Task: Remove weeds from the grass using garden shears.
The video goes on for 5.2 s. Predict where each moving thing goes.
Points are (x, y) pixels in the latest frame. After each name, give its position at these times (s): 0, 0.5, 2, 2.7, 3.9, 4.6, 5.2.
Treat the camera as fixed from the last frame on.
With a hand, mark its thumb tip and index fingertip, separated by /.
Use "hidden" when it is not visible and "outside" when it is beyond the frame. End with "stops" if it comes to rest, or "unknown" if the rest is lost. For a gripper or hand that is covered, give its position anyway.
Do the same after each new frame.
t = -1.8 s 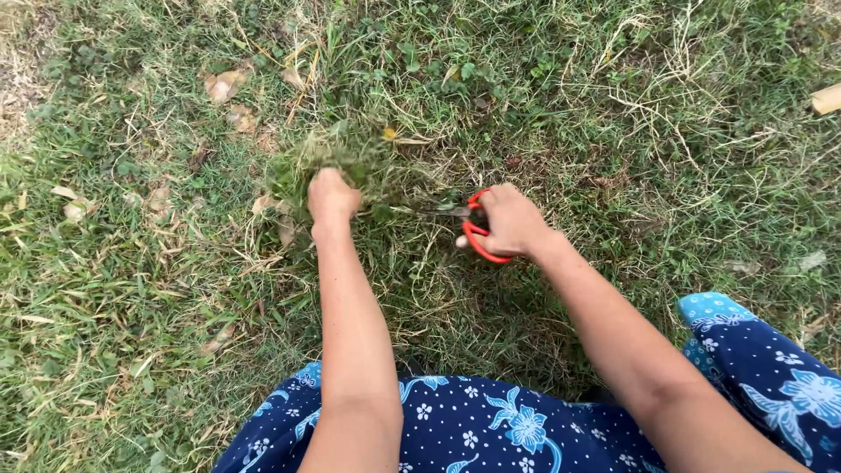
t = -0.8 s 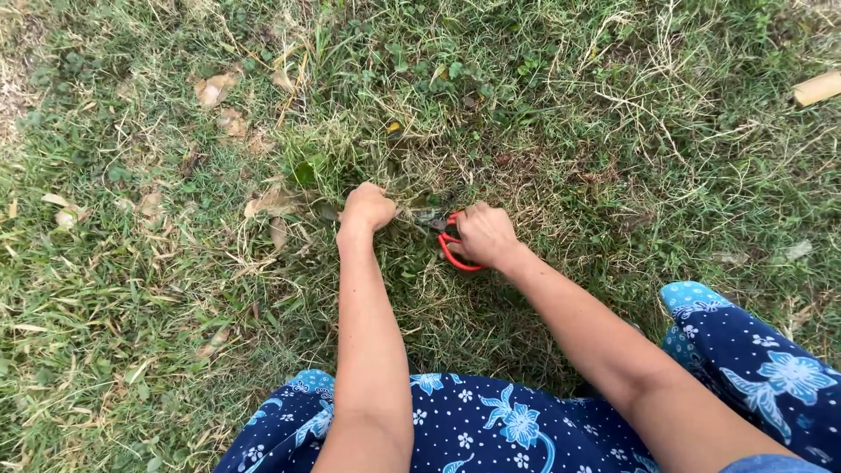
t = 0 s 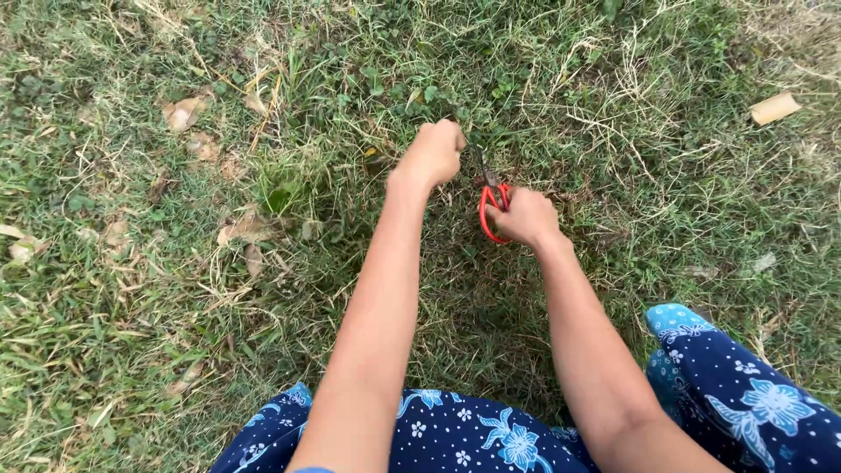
red-handled garden shears: (494, 200) (460, 194) (432, 179) (444, 187) (517, 194) (471, 219) (467, 217)
tuft of green and dry grass: hidden hidden (375, 152) (397, 159) (340, 183) (320, 182) (323, 190)
left hand: (444, 167)/(448, 168) (371, 164)/(373, 156) (376, 170)/(372, 166) (387, 175)/(381, 170) (472, 195)/(464, 138) (385, 225)/(362, 180) (404, 209)/(398, 174)
right hand: (485, 211)/(507, 218) (446, 203)/(480, 195) (415, 187)/(450, 185) (422, 183)/(465, 204) (498, 189)/(515, 207) (468, 229)/(482, 233) (451, 240)/(486, 209)

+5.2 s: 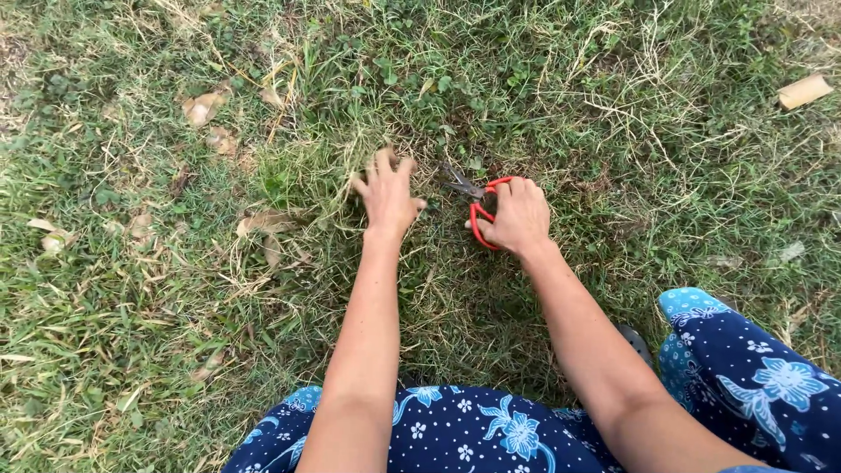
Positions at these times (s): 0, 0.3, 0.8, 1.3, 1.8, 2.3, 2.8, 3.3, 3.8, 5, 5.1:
red-handled garden shears: (481, 201) (477, 201) (465, 202) (450, 212) (418, 210) (401, 219) (433, 217) (466, 223) (569, 178) (621, 166) (623, 163)
tuft of green and dry grass: (335, 180) (335, 180) (335, 180) (356, 168) (352, 166) (347, 164) (343, 172) (345, 148) stops
left hand: (417, 195)/(410, 159) (421, 188)/(416, 186) (410, 204)/(411, 202) (380, 194)/(380, 186) (375, 184)/(372, 185) (376, 180)/(370, 180) (353, 186)/(357, 185) (423, 225)/(395, 203) (502, 185)/(478, 120) (583, 132)/(581, 79) (582, 122)/(592, 63)
right hand: (465, 224)/(500, 192) (472, 221)/(495, 194) (447, 215)/(476, 211) (432, 236)/(472, 202) (416, 219)/(437, 197) (399, 218)/(425, 204) (412, 221)/(453, 238) (451, 220)/(473, 246) (552, 181)/(567, 195) (601, 158)/(633, 176) (610, 153)/(645, 168)

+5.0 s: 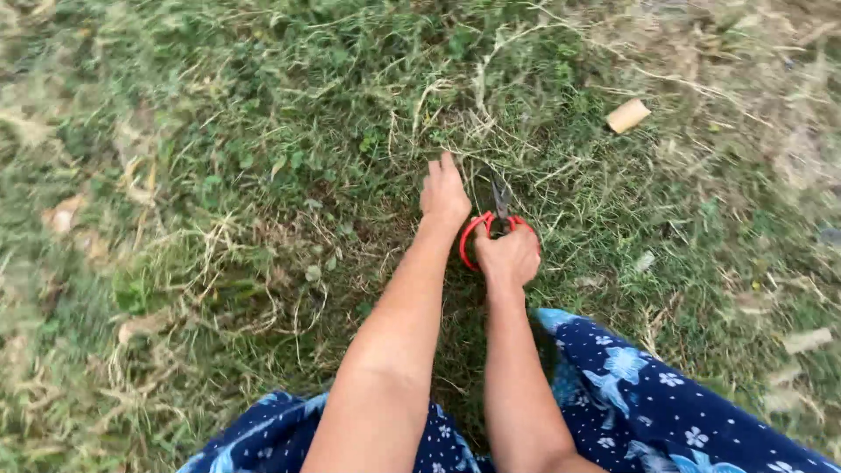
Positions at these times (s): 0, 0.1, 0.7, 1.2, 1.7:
red-handled garden shears: (497, 226) (498, 222) (520, 207) (523, 174) (510, 168)
left hand: (458, 199)/(445, 151) (456, 188)/(452, 135) (497, 141)/(515, 107) (519, 130)/(517, 120) (533, 119)/(532, 112)
right hand: (476, 222)/(511, 232) (483, 215)/(520, 222) (510, 206)/(542, 211) (516, 176)/(549, 176) (505, 171)/(523, 180)

